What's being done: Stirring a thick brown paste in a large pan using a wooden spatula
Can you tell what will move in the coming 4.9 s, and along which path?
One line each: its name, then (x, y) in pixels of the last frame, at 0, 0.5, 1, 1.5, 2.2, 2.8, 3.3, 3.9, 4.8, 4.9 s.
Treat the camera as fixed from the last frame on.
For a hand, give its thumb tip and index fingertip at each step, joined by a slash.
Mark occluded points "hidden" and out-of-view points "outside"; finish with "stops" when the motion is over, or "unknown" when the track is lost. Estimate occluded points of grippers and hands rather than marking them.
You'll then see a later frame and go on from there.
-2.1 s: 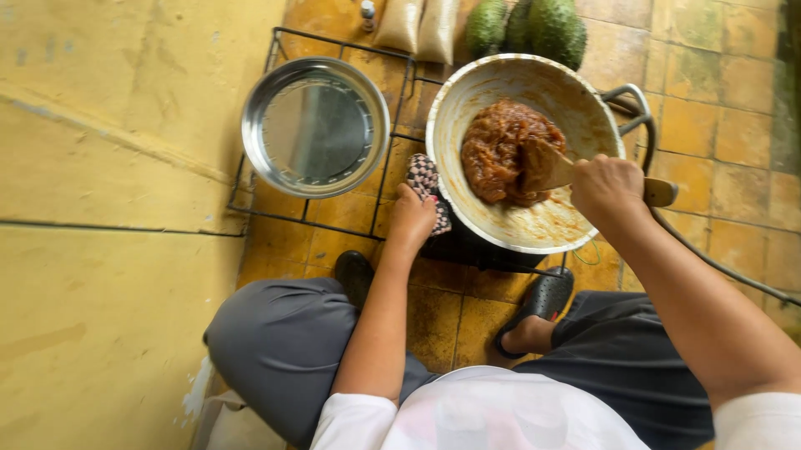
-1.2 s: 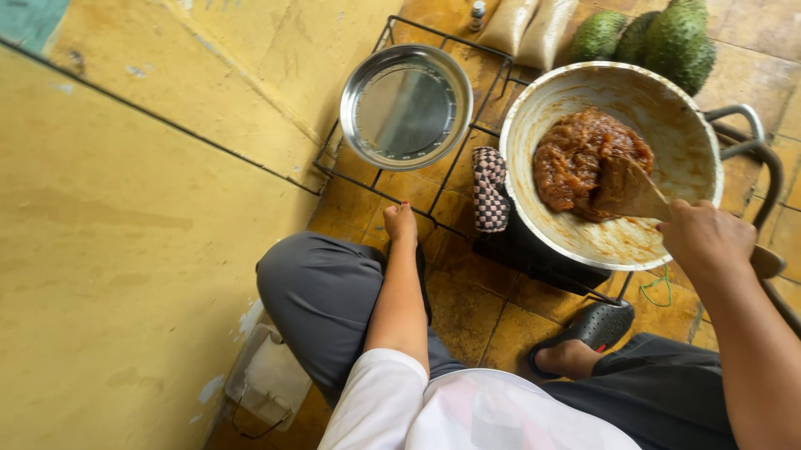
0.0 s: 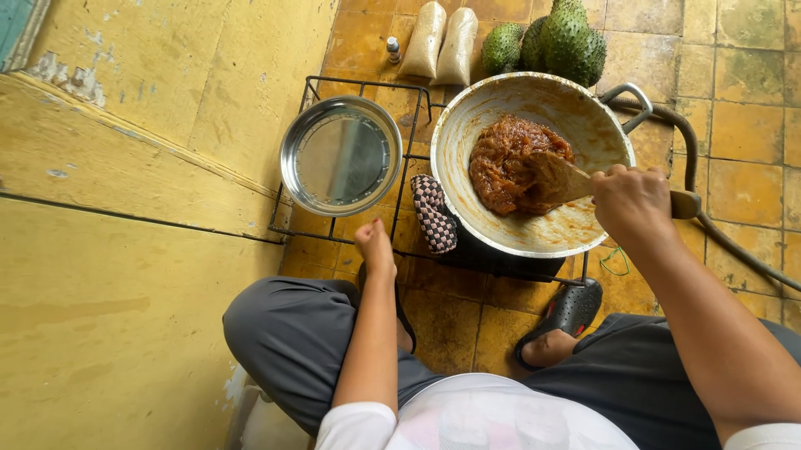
wooden spatula: (586, 185) (619, 176) (640, 173) (525, 210) (573, 204) (602, 171) (590, 188) (574, 185) (550, 154) (559, 159)
left hand: (377, 222)/(380, 227) (430, 206)/(419, 200) (431, 210)/(415, 199) (437, 213)/(425, 204) (434, 209)/(421, 201) (435, 204)/(423, 201) (438, 210)/(430, 208) stops
right hand: (611, 190)/(606, 194) (639, 182)/(625, 173) (651, 181)/(666, 181) (518, 227)/(531, 228) (582, 207)/(559, 211) (610, 181)/(577, 199) (608, 196)/(623, 203) (597, 190)/(607, 194) (554, 171)/(563, 166) (570, 182)/(576, 178)

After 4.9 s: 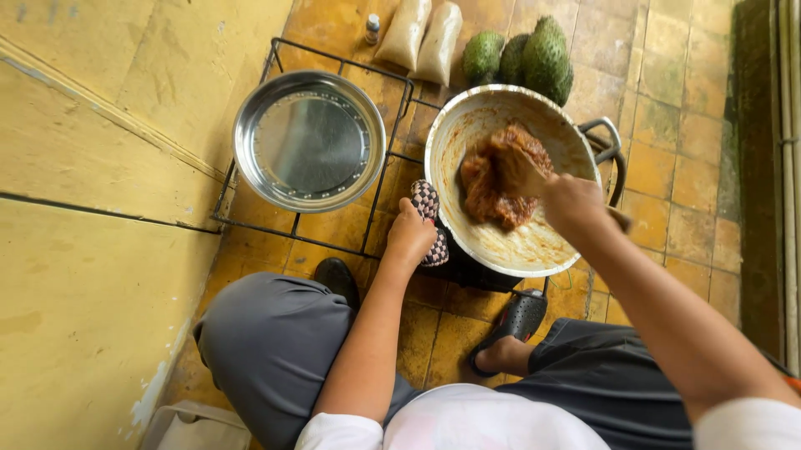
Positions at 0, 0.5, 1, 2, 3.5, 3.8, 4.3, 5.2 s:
wooden spatula: (546, 183) (558, 185) (550, 199) (532, 230) (565, 219) (544, 255) (474, 162) (484, 214)
right hand: (555, 206)/(559, 204) (562, 202)/(567, 199) (558, 216)/(563, 207) (538, 248)/(547, 252) (584, 242)/(585, 248) (558, 259)/(562, 269) (467, 167)/(466, 181) (487, 236)/(503, 245)

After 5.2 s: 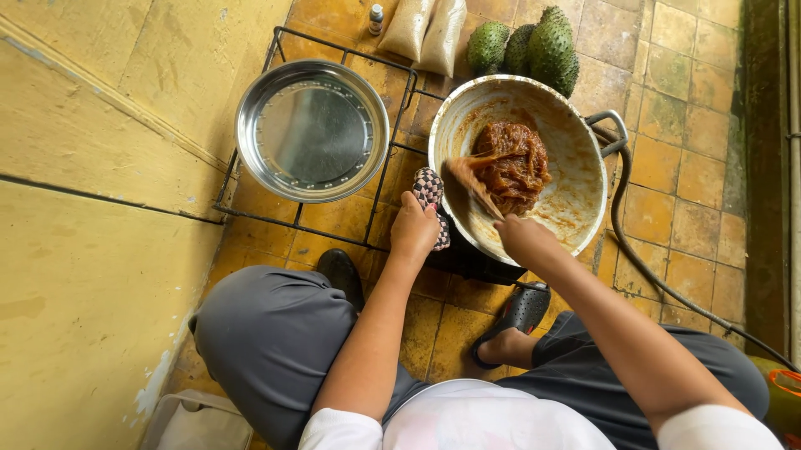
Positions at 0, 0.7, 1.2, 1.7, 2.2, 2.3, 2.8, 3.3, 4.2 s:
wooden spatula: (489, 205) (535, 223) (544, 244) (610, 214) (580, 136) (565, 128) (589, 211) (628, 199) (546, 177)
right hand: (492, 227)/(507, 236) (539, 218)/(518, 238) (550, 247)/(544, 260) (619, 224)/(619, 236) (585, 146)/(585, 120) (582, 134)/(570, 131) (614, 236)/(590, 209) (629, 211)/(638, 205) (563, 189)/(547, 175)

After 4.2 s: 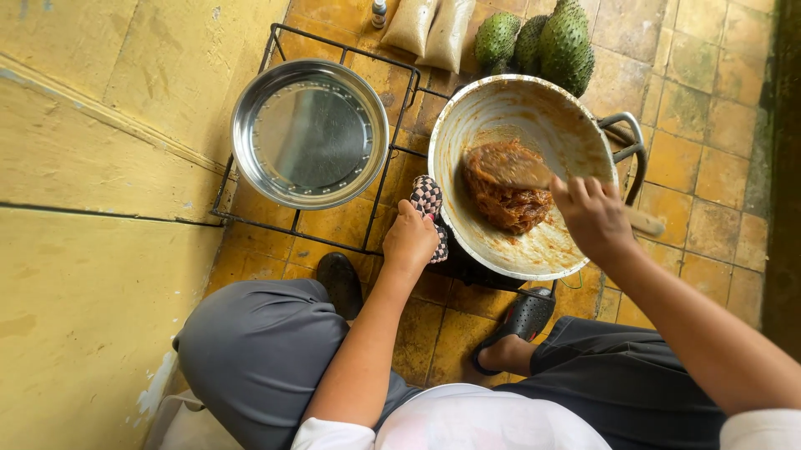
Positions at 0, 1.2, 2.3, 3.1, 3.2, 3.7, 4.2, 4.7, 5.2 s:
wooden spatula: (554, 188) (631, 202) (671, 230) (637, 221) (657, 228) (667, 225) (544, 238) (559, 199) (609, 267)
right hand: (572, 200)/(555, 185) (639, 214)/(648, 233) (683, 233)/(697, 251) (637, 223)/(654, 218) (664, 236)/(687, 249) (684, 229)/(682, 245) (554, 260)/(557, 254) (568, 199)/(543, 202) (617, 264)/(585, 268)

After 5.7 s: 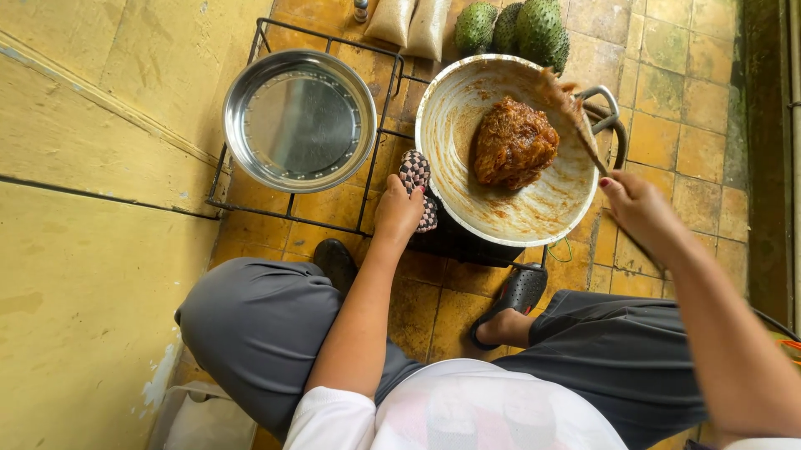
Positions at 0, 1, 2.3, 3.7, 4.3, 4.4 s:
wooden spatula: (598, 162) (564, 175) (593, 152) (532, 148) (543, 164) (576, 168)
right hand: (604, 189)/(595, 191) (576, 176)/(585, 178) (606, 160)/(609, 176) (544, 159)/(543, 168) (558, 170)/(555, 174) (582, 174)/(581, 183)

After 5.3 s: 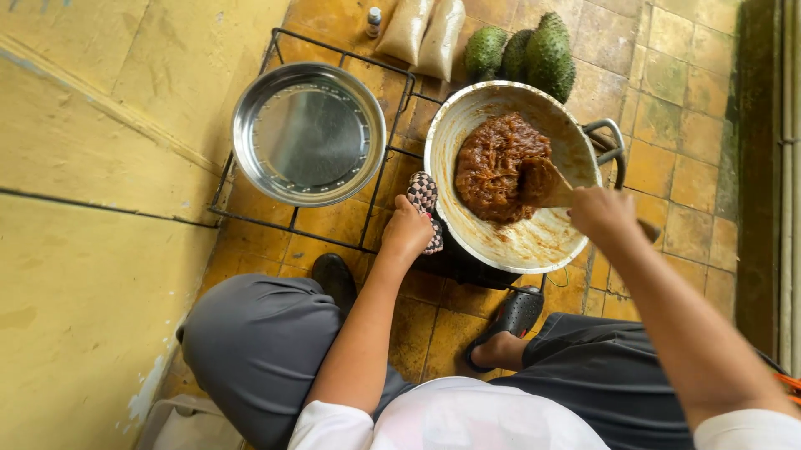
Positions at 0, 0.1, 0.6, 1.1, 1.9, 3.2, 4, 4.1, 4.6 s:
wooden spatula: (572, 198) (597, 197) (578, 190) (627, 199) (489, 175) (572, 244) (516, 231) (498, 219) (528, 193)
right hand: (574, 210)/(582, 221) (604, 210)/(615, 228) (595, 207)/(597, 211) (628, 209)/(642, 207) (494, 181)/(480, 193) (576, 253)/(562, 271) (525, 244)/(527, 241) (501, 232)/(502, 231) (534, 189)/(510, 196)

